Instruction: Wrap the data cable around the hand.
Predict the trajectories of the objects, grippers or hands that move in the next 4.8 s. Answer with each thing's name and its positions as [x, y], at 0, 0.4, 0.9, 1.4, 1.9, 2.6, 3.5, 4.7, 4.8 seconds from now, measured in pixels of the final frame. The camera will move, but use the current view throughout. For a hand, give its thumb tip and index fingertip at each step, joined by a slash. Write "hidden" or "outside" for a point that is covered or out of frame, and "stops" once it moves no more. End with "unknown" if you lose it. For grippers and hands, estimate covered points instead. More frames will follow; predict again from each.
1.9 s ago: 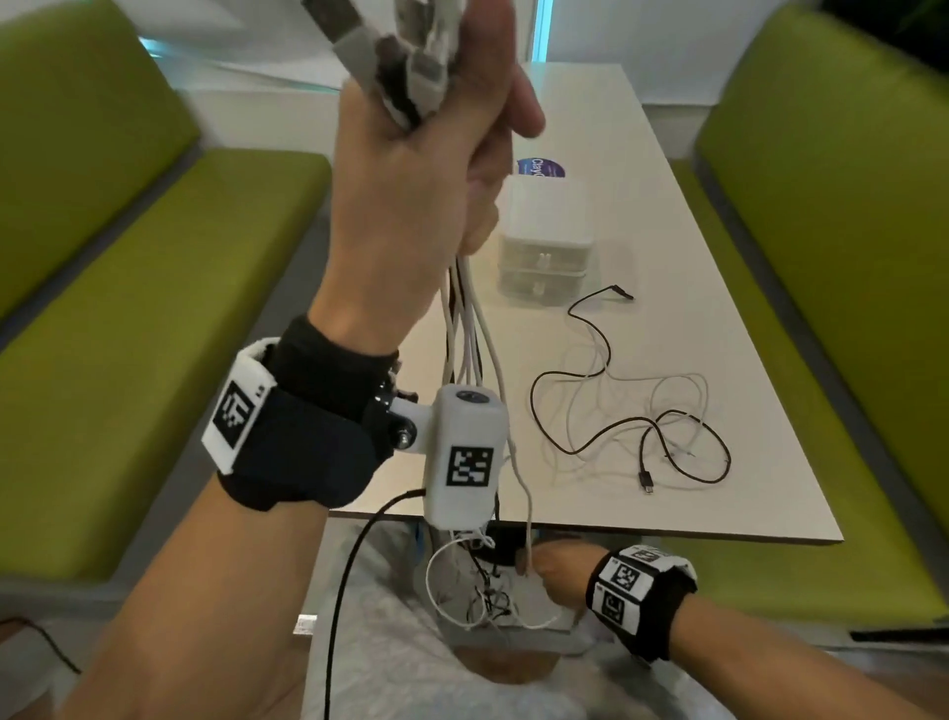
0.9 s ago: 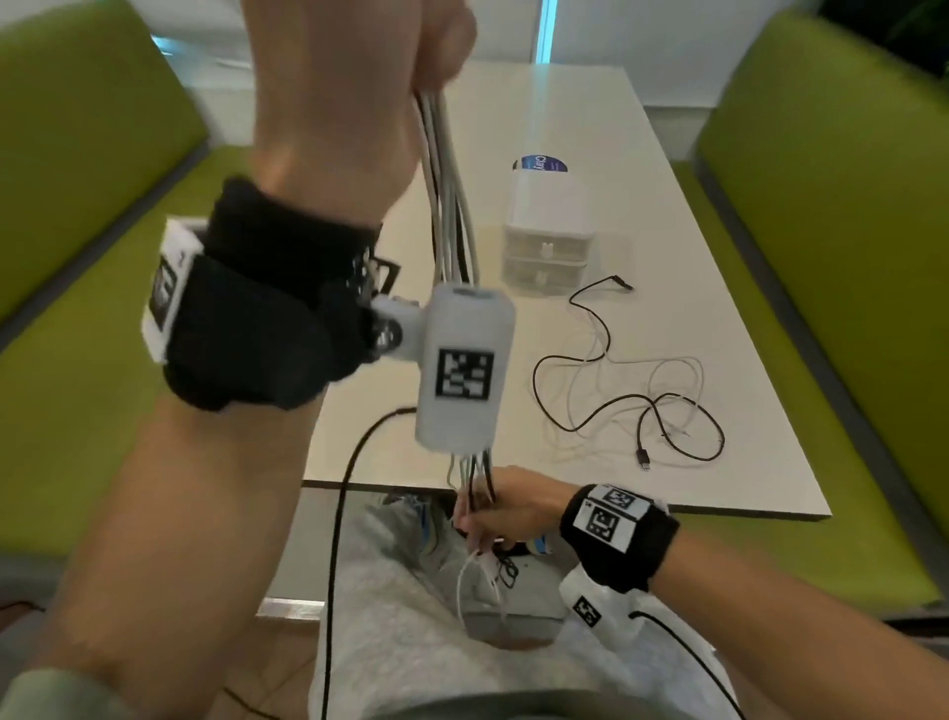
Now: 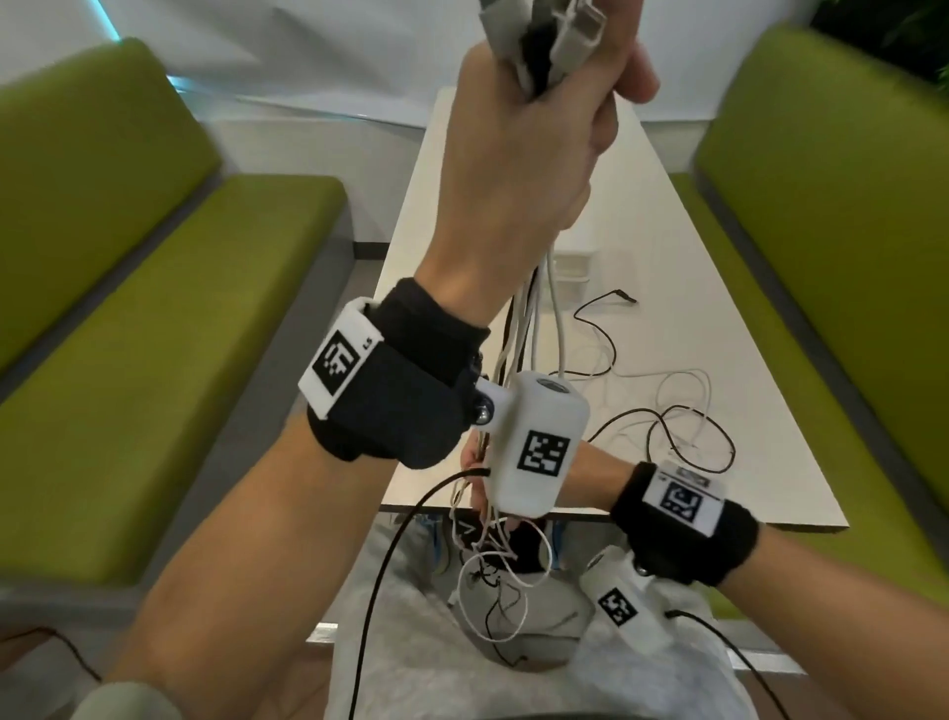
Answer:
bundle of white and black data cables: [523, 324] [512, 267] [514, 403] [509, 365] [548, 409] [536, 412] [510, 417] [522, 312] [524, 314]
black data cable: [626, 414] [626, 414] [626, 414] [626, 414] [634, 403] [622, 353] [588, 361] [574, 370] [563, 371]
right hand: [470, 494]/[459, 486] [480, 602]/[462, 543] [518, 516]/[476, 439] [531, 571]/[511, 532] [662, 459]/[635, 445] [611, 340]/[622, 353] [545, 340]/[562, 330] [583, 323]/[575, 327] [582, 321]/[571, 322]

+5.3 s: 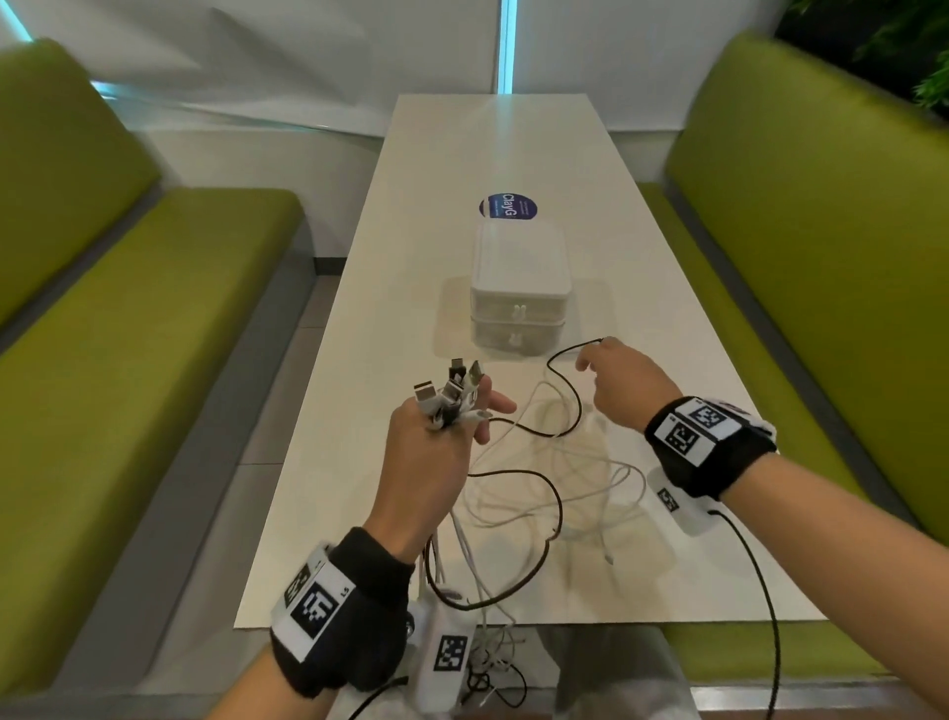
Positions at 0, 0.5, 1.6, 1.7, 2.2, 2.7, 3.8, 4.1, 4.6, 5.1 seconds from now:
bundle of white and black data cables: [449, 398] [442, 393] [354, 375] [397, 385] [364, 398] [394, 383] [469, 408] [503, 401] [507, 414] [433, 357]
black data cable: [541, 478] [519, 461] hidden hidden hidden hidden outside outside hidden hidden
thin white data cable: [571, 487] [571, 487] [571, 487] [571, 487] [571, 487] [571, 487] [547, 442] [581, 491] [542, 502] [676, 515]
left hand: [478, 383]/[490, 426] [472, 369]/[483, 417] [382, 364]/[410, 413] [424, 375]/[447, 423] [421, 346]/[475, 423] [430, 361]/[482, 421] [515, 380]/[544, 434] [517, 408]/[548, 403] [528, 415]/[551, 458] [462, 381]/[497, 376]
right hand: [604, 385]/[580, 366] [602, 358]/[592, 353] [556, 621]/[561, 620] [543, 608]/[559, 617] [485, 696]/[478, 699] [511, 624]/[533, 598] [571, 504]/[571, 515] [566, 405]/[571, 429] [553, 409]/[511, 460] [467, 707]/[463, 672]

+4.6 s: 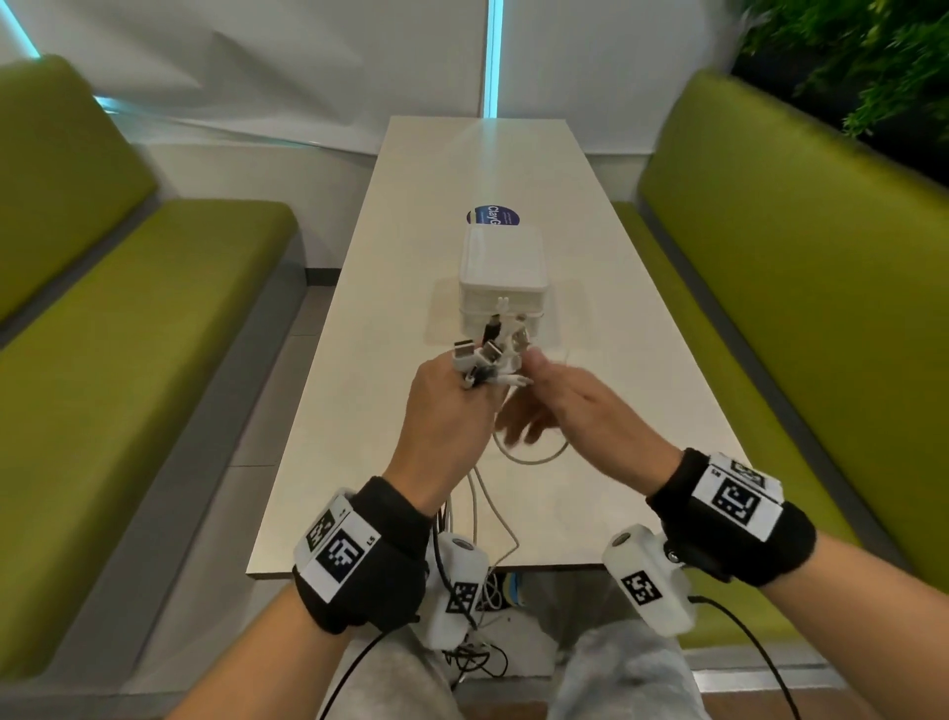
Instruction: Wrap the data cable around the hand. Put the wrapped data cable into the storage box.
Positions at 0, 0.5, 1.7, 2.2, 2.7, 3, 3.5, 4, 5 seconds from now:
bundle of white and black data cables: [491, 359] [432, 311] [330, 287] outside [36, 295] outside outside outside outside
black data cable: [442, 567] [404, 554] [279, 590] outside hidden hidden hidden hidden outside
thin white data cable: [522, 457] [616, 467] hidden hidden hidden hidden hidden hidden hidden
left hand: [507, 362]/[525, 390] [455, 325]/[483, 309] [351, 251]/[290, 342] outside outside outside outside outside outside
right hand: [527, 354]/[494, 402] [458, 600]/[454, 584] [324, 564]/[315, 533] [46, 558]/[57, 566] [27, 500]/[43, 510] [26, 519]/[11, 442] outside/[6, 489] [16, 566]/outside outside

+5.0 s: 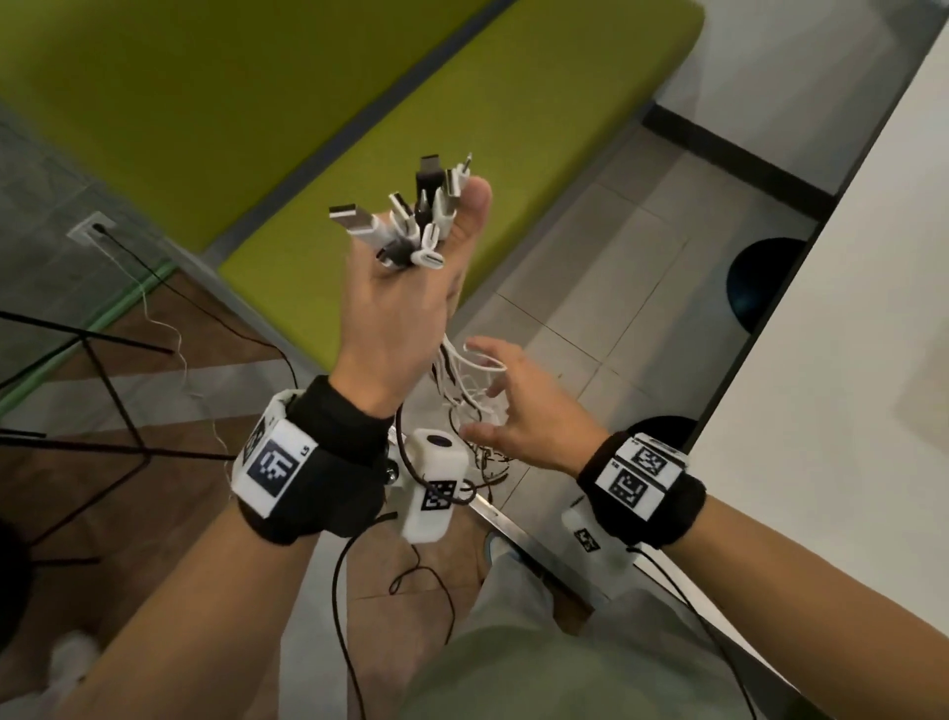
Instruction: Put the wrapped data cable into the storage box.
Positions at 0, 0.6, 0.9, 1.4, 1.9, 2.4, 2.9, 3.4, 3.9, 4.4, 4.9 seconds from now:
bundle of white and black data cables: [452, 379] [437, 381] [451, 390] [486, 276] [438, 330] [497, 377] [544, 372] [566, 363] [574, 316] [593, 301] [559, 272]
black data cable: [411, 468] [419, 483] [471, 394] hidden hidden hidden hidden hidden hidden hidden hidden
left hand: [482, 176]/[462, 272] [453, 170]/[425, 273] [453, 194]/[423, 286] [541, 225]/[511, 315] [375, 62]/[418, 144] [568, 166]/[514, 284] [632, 204]/[597, 261] [728, 149]/[644, 263] [759, 49]/[780, 144] outside/[783, 116] outside
right hand: [457, 433]/[469, 337] [448, 513]/[447, 521] [506, 397]/[509, 407] [436, 383]/[436, 368] [498, 392]/[507, 413] [491, 425]/[472, 340] [539, 405]/[546, 399] [532, 379]/[538, 396] [568, 420]/[582, 360] [556, 356]/[563, 373] [547, 390]/[552, 393]

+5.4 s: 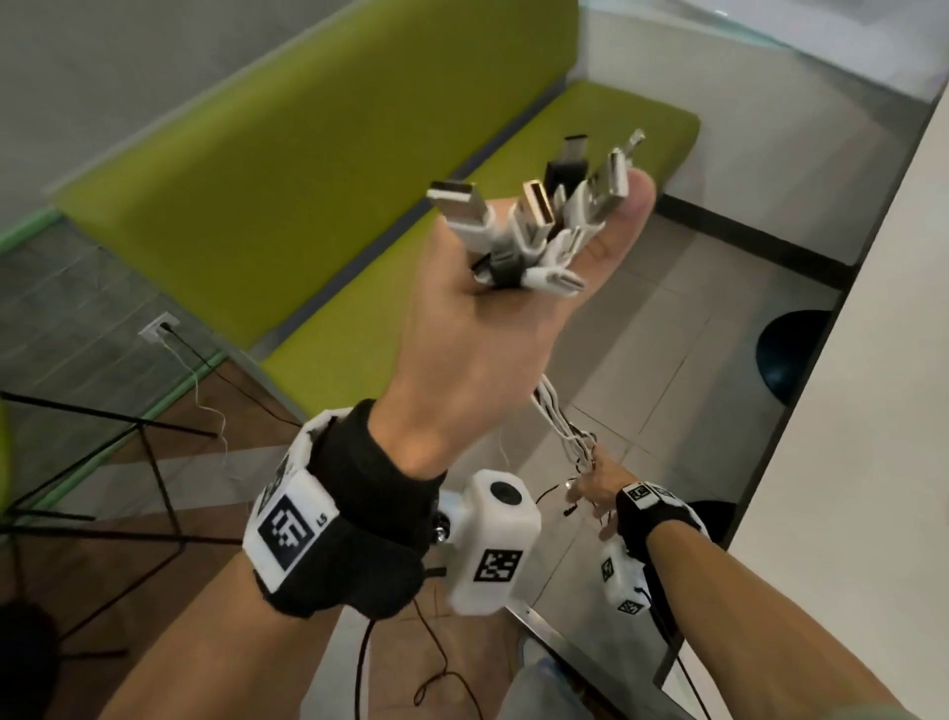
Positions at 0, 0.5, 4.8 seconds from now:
bundle of white and black data cables: [552, 404] [444, 366] [388, 358]
left hand: [587, 214]/[609, 272] [395, 85]/[378, 201] unknown
right hand: [570, 504]/[578, 451] [570, 521]/[563, 464] [576, 519]/[567, 522]

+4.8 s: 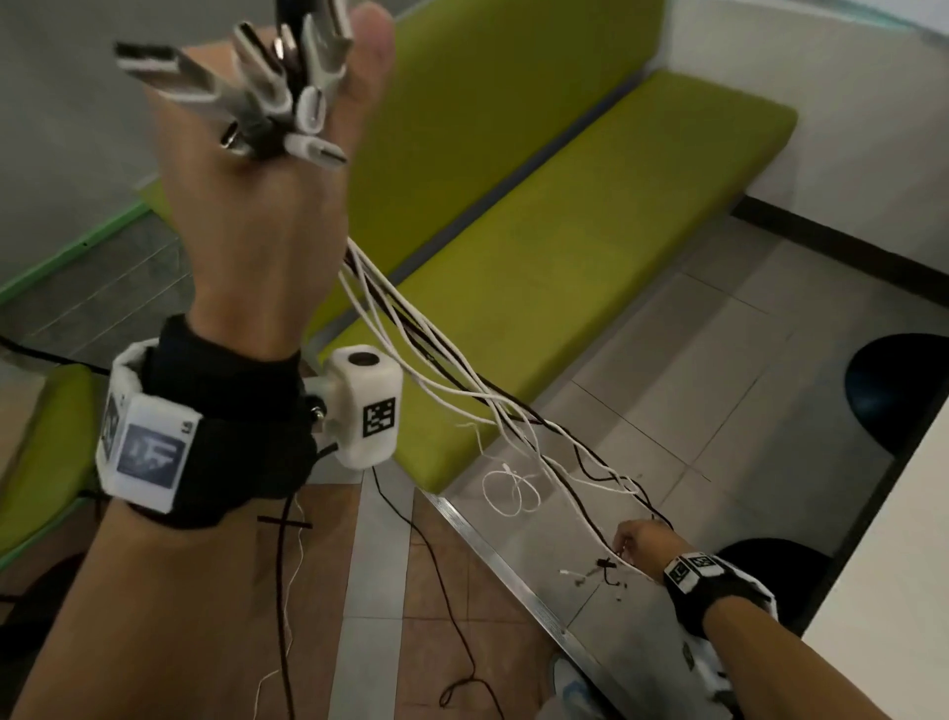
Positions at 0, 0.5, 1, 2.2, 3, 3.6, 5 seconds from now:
bundle of white and black data cables: [437, 364] [428, 365] [453, 375] [533, 434] [521, 455] [522, 479] outside
right hand: [627, 554]/[616, 557] [592, 607]/[601, 508] [594, 559]/[588, 520] [597, 490]/[597, 512] [653, 527]/[650, 520] [489, 489]/[506, 506] outside

